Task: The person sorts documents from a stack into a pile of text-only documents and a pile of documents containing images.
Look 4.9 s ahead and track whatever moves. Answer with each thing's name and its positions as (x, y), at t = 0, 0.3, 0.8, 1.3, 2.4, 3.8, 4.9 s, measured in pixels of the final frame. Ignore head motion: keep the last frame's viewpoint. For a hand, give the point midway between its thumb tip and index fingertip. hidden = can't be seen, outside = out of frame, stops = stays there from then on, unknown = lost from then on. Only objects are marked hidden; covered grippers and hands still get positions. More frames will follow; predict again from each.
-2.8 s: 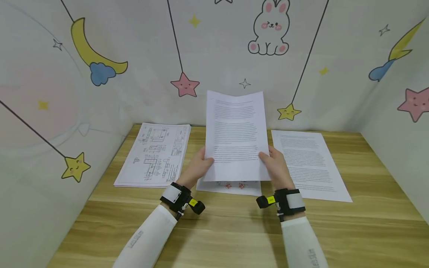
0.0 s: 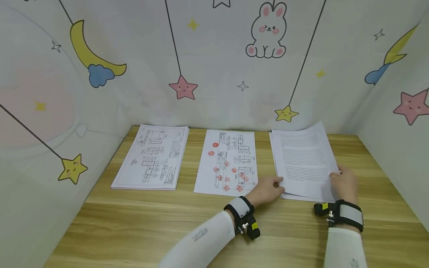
left hand: (279, 183) (281, 186) (282, 186) (280, 184) (242, 165) (193, 146) (157, 147)
right hand: (329, 169) (330, 171) (329, 170) (324, 170) (296, 151) (247, 149) (209, 153)

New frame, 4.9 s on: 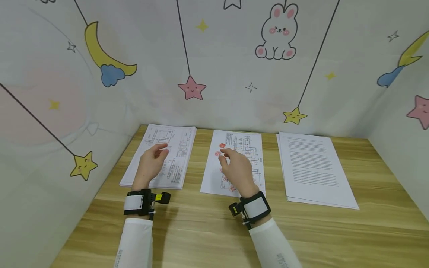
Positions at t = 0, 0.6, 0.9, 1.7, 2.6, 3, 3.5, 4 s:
left hand: (165, 146) (157, 148) (155, 151) (148, 159) (159, 164) (146, 165) (147, 166) (149, 167)
right hand: (216, 153) (195, 158) (187, 166) (180, 171) (180, 172) (180, 170) (182, 167) (193, 162)

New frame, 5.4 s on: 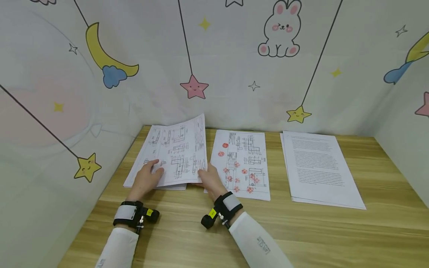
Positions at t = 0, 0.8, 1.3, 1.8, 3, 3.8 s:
technical drawing sheet: (179, 151) (179, 156) (182, 150) (192, 145) (235, 145) (239, 157)
left hand: (158, 164) (160, 165) (158, 161) (164, 157) (209, 154) (215, 164)
right hand: (194, 165) (196, 165) (200, 163) (212, 160) (251, 155) (255, 164)

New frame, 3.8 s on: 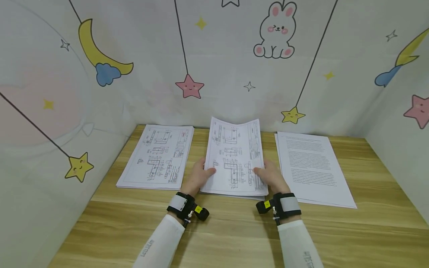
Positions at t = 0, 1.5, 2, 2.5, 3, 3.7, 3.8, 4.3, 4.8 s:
left hand: (211, 163) (205, 165) (202, 161) (183, 155) (161, 160) (145, 163) (143, 163) (140, 167) (145, 168)
right hand: (250, 164) (253, 167) (251, 163) (230, 158) (211, 160) (189, 161) (188, 161) (180, 168) (180, 170)

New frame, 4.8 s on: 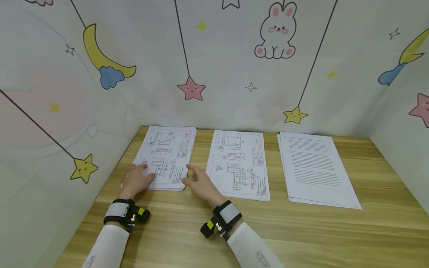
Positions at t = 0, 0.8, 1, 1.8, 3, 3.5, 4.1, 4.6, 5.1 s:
technical drawing sheet: (163, 156) (164, 155) (164, 155) (164, 156) (164, 156) (165, 156) (168, 157) (171, 151) (180, 146)
left hand: (148, 169) (155, 170) (154, 169) (147, 166) (148, 164) (147, 165) (147, 165) (145, 162) (152, 156)
right hand: (182, 170) (180, 171) (180, 170) (183, 171) (187, 171) (189, 167) (183, 168) (188, 166) (198, 163)

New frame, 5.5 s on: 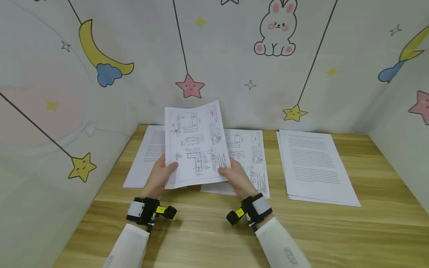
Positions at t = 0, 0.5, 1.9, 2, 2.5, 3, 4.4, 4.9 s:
technical drawing sheet: (197, 145) (222, 141) (236, 153) (235, 155) (236, 159) stops
left hand: (174, 155) (198, 153) (210, 161) (211, 162) (210, 163) (207, 163) (203, 160) (188, 157)
right hand: (215, 161) (242, 153) (254, 165) (253, 166) (256, 165) (258, 166) (254, 163) (234, 161)

